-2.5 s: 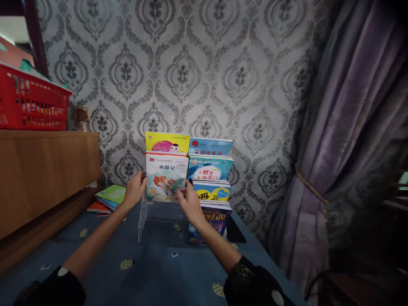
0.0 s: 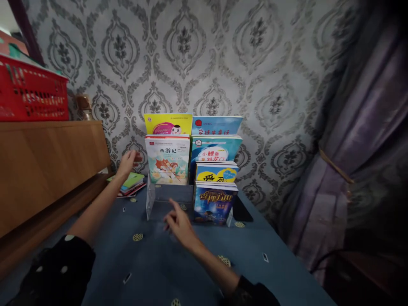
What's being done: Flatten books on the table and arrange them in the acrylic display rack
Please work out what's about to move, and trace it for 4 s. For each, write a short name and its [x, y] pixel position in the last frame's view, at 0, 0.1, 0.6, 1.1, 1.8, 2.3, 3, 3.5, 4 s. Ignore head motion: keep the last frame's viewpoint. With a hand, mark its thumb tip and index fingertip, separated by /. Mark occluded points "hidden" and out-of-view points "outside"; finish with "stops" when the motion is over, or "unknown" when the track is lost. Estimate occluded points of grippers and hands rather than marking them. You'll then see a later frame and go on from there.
thin lime green book: [129, 178] [129, 178] [126, 177] [127, 178] [117, 202] [109, 231] [112, 244] [133, 255] [165, 251]
left hand: [137, 150]/[141, 156] [135, 166]/[135, 172] [132, 188]/[130, 186] [126, 189]/[127, 189] [96, 229]/[110, 220] [106, 226]/[110, 220] [116, 219]/[116, 212] [131, 235]/[131, 222] [160, 236]/[163, 224]
right hand: [167, 215]/[166, 198] [162, 235]/[160, 218] [161, 242]/[157, 237] [161, 245]/[156, 244] [163, 245]/[155, 243] [163, 247]/[155, 245] [164, 248]/[155, 245] [162, 256]/[154, 247] [165, 263]/[160, 245]

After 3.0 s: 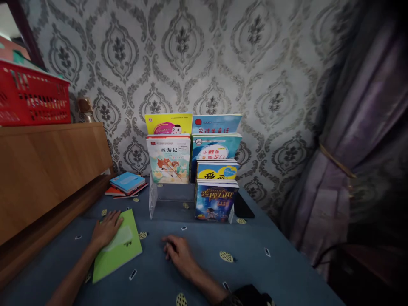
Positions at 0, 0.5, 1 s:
thin lime green book: [117, 243] [138, 253] [169, 248]
left hand: [120, 219]/[120, 212] [135, 234]/[135, 222] [164, 235]/[166, 223]
right hand: [168, 246]/[159, 243] [166, 253]/[158, 244] [170, 260]/[164, 242]

